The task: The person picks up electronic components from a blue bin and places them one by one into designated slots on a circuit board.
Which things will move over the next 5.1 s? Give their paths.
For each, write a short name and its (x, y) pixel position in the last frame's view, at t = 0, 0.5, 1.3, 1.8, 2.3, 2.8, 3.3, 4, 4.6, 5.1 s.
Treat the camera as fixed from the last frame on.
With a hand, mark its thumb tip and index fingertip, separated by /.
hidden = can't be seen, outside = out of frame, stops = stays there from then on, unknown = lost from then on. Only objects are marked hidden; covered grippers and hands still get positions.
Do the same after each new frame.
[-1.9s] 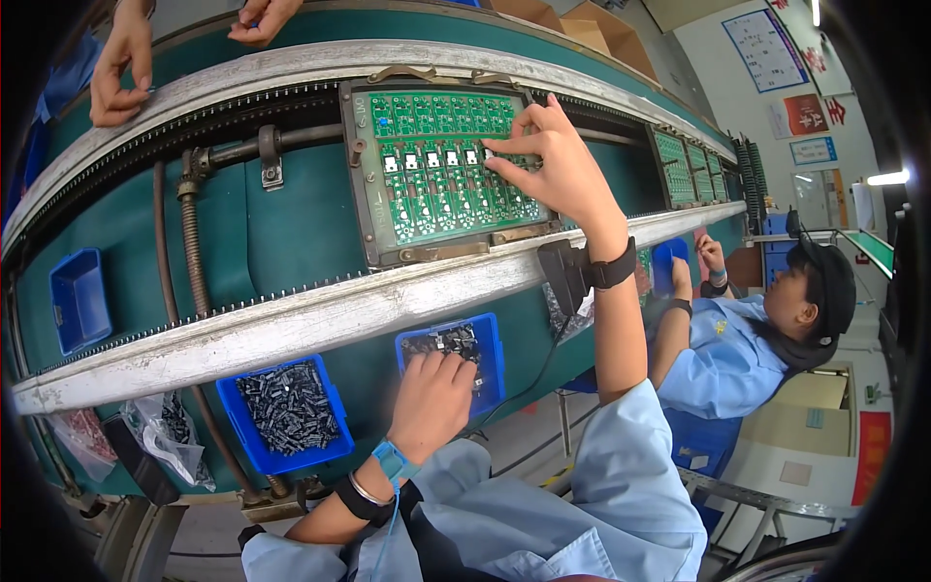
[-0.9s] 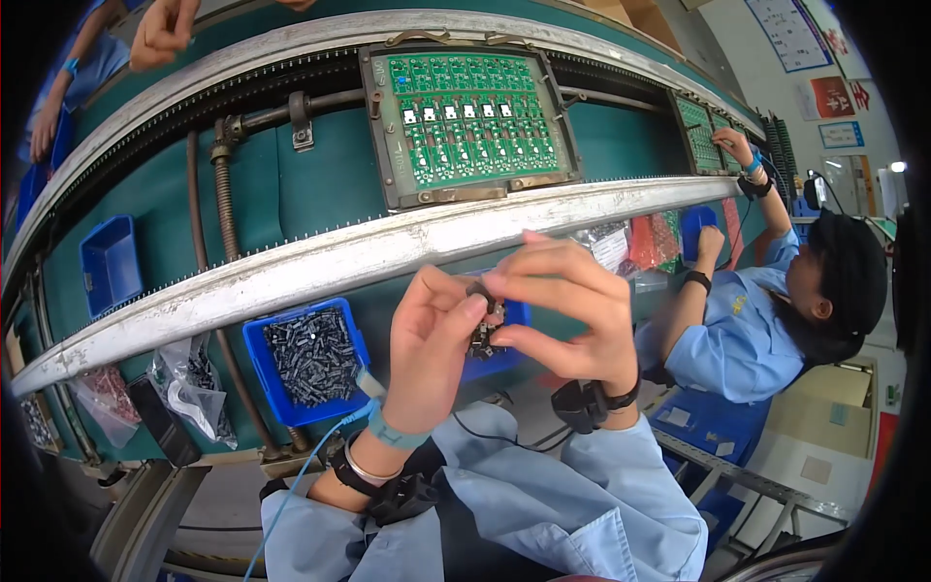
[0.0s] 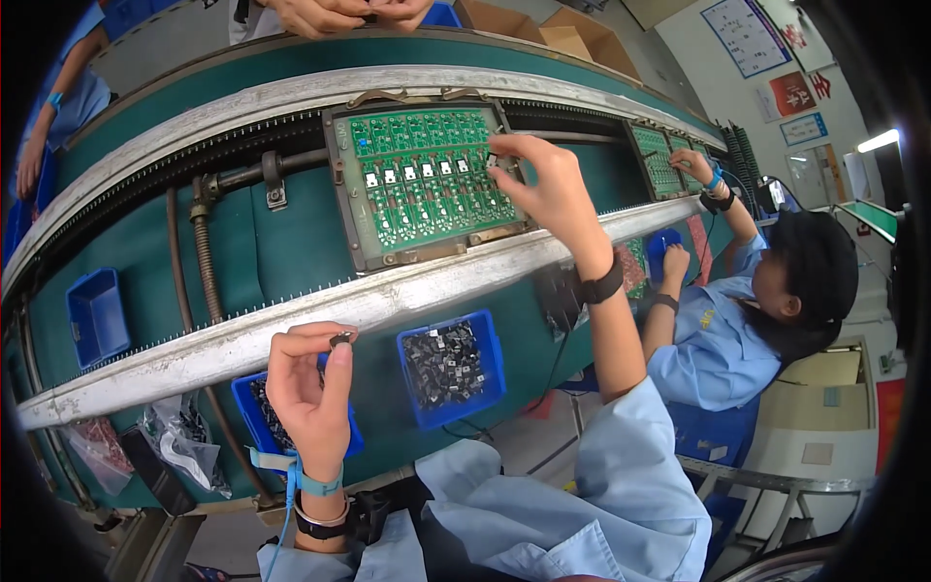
black transistor with metal tab: (492, 160) (476, 164) (476, 164) (468, 169) stops
black transistor with metal tab: (342, 339) (338, 326) (343, 326) (381, 322) (373, 355) (487, 162) (484, 163) stops
left hand: (343, 350)/(327, 344) (337, 338)/(327, 329) (341, 338)/(333, 332) (379, 328)/(375, 307) (359, 372)/(351, 357) (310, 434)/(305, 420) (309, 426)/(306, 418) (310, 420)/(307, 414) (313, 418)/(310, 412) (310, 428)/(311, 418)
right hand: (496, 170)/(492, 144) (484, 174)/(473, 158) (483, 174)/(473, 159) (407, 329)/(375, 302) (397, 372)/(370, 345) (491, 166)/(490, 149) (487, 174)/(486, 153) (488, 167)/(485, 154) (459, 171)/(454, 156) (371, 386)/(355, 357)

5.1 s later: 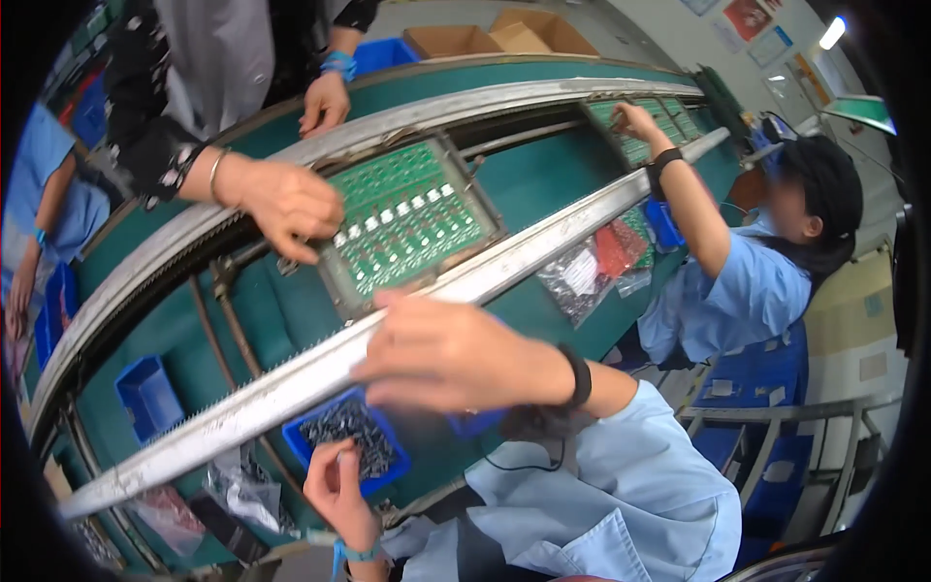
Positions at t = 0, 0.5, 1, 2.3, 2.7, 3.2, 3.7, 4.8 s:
small black cylindrical capacitor: (354, 441) (374, 400) (402, 282) (361, 242) (352, 246) (352, 247) (346, 252) (344, 261)
left hand: (349, 452)/(349, 444) (365, 404)/(384, 375) (227, 405)/(222, 384) (215, 382)/(206, 372) (307, 368)/(294, 357) (349, 347)/(340, 340) (353, 347)/(337, 342) (341, 343)/(335, 338)
right hand: (382, 399)/(361, 375) (402, 400)/(389, 388) (411, 284)/(401, 270) (376, 234)/(372, 228) (368, 239)/(364, 232) (367, 243)/(362, 233) (361, 245)/(357, 237) (387, 265)/(357, 262)

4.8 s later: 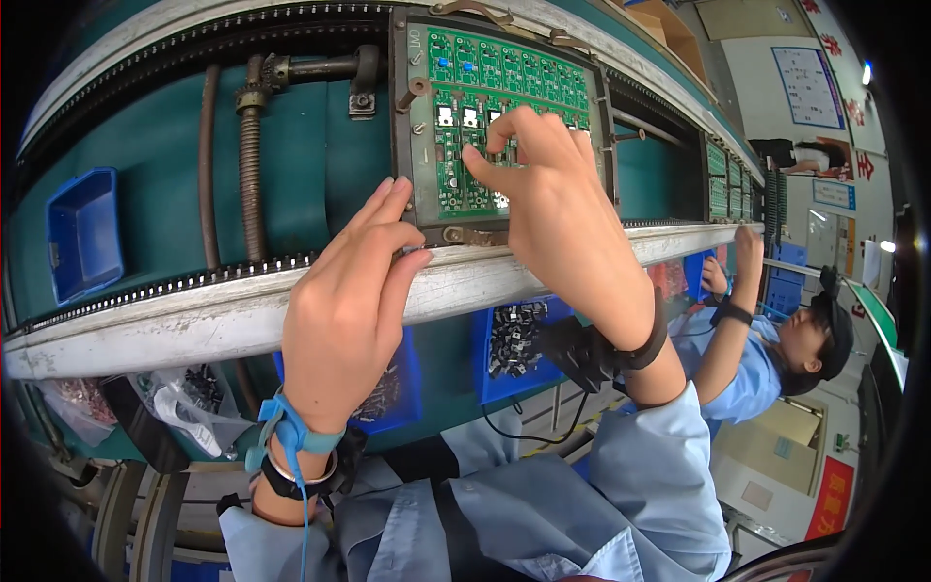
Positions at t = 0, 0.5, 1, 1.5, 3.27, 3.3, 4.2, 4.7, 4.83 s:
small black cylindrical capacitor: hidden (409, 245) (406, 198) (421, 221) (443, 137) (443, 136) (430, 127) (450, 137) (445, 139)
left hand: (409, 255)/(404, 244) (397, 256)/(405, 224) (399, 209)/(398, 185) (414, 237)/(412, 210) (470, 289)/(378, 186) (470, 288)/(378, 186) (474, 288)/(384, 182) unknown
right hand: (511, 184)/(478, 159) (504, 225)/(480, 186) (396, 386)/(392, 376) (419, 379)/(422, 367) (458, 143)/(454, 128) (457, 142)/(453, 128) (448, 125)/(442, 115) (463, 136)/(459, 125) (459, 138)/(453, 126)

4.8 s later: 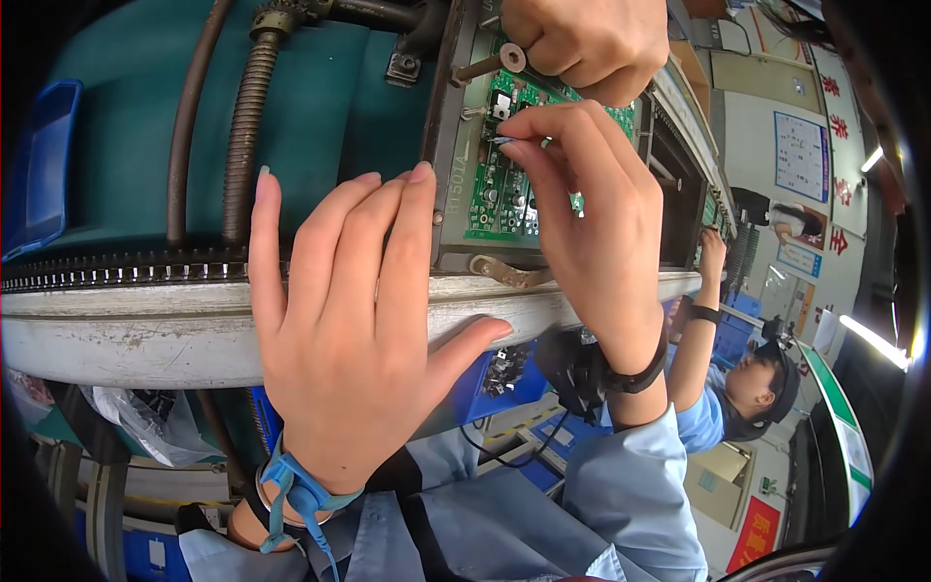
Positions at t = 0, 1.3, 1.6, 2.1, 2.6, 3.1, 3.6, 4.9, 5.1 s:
small black cylindrical capacitor: (502, 140) (495, 127) (480, 131) (482, 135) (468, 134) hidden hidden (443, 135) (443, 135)
small black cylindrical capacitor: hidden hidden hidden hidden hidden hidden hidden (575, 208) (552, 161)
small black cylindrical capacitor: hidden hidden hidden hidden hidden hidden hidden (381, 268) (405, 254)
right hand: (518, 143)/(519, 128) (510, 134)/(510, 119) (503, 142)/(504, 124) (513, 140)/(504, 118) (493, 131)/(498, 118) (516, 211)/(495, 157) (358, 392)/(350, 369) (584, 224)/(571, 195) (559, 174)/(554, 153)

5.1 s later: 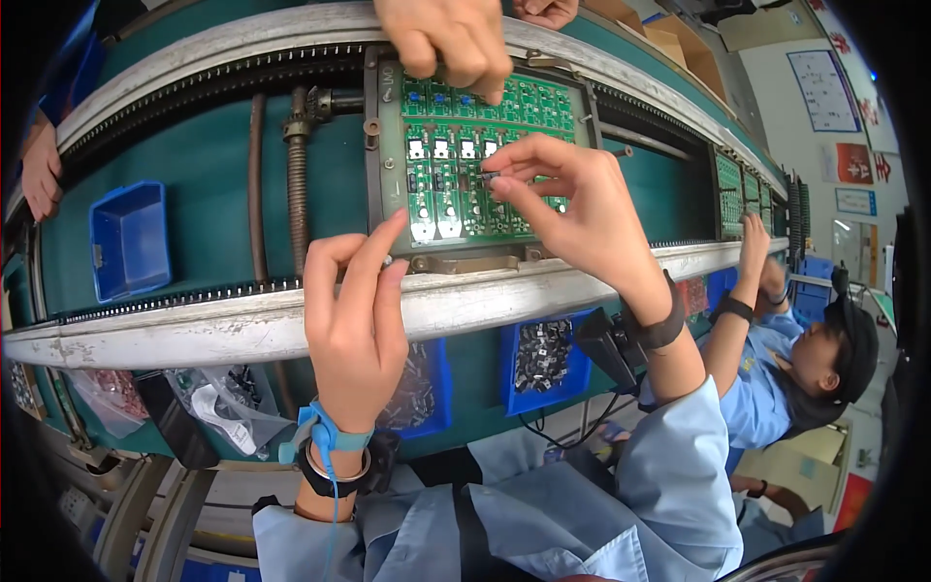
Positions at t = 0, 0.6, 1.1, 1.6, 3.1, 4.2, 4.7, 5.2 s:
small black cylindrical capacitor: (489, 175) (485, 168) (474, 169) (474, 166) (464, 167) (453, 177) (451, 167) (450, 167)
small black cylindrical capacitor: (387, 260) (411, 256) (417, 261) (410, 253) (406, 255) (402, 253) stops
left hand: (387, 263)/(396, 229) (413, 261)/(404, 240) (416, 263)/(405, 247) (399, 254)/(399, 241) (394, 255)/(394, 245) stops
right hand: (497, 182)/(490, 168) (491, 175)/(487, 161) (487, 169)/(485, 157) (482, 164)/(482, 154) (480, 164)/(468, 158) (469, 170)/(457, 159) (460, 163)/(453, 155) (463, 165)/(456, 157)

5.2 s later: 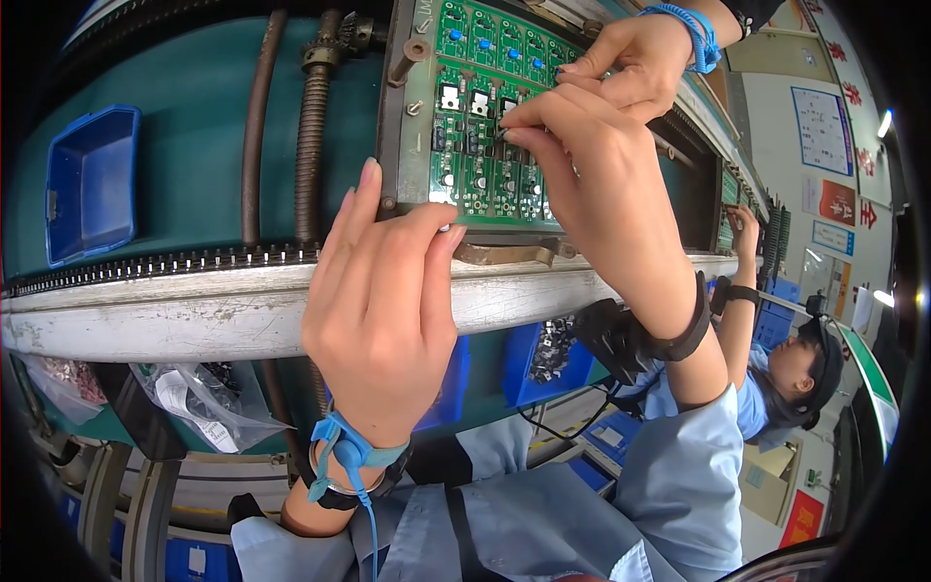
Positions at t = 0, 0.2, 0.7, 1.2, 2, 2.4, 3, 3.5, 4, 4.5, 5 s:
small black cylindrical capacitor: (502, 132) (498, 134) (503, 147) (471, 143) stops
small black cylindrical capacitor: (444, 227) (442, 227) (469, 215) (553, 280) (584, 341) (589, 247) (535, 172) (527, 137) (502, 136) (508, 133) (512, 128)
left hand: (442, 228)/(435, 213) (440, 228)/(436, 214) (459, 224)/(464, 198) (541, 293)/(549, 222) (563, 345)/(552, 336) (415, 248)/(380, 197) (447, 268)/(415, 198) (477, 292)/(435, 209) (465, 281)/(427, 214) unknown
right hand: (526, 135)/(521, 124) (527, 136)/(522, 128) (567, 213)/(527, 158) (606, 277)/(621, 221) (604, 352)/(600, 332) (592, 265)/(579, 237) (562, 187)/(554, 163) (547, 141)/(545, 129) (530, 137)/(526, 124) (534, 153)/(536, 134) (539, 132)/(535, 122)

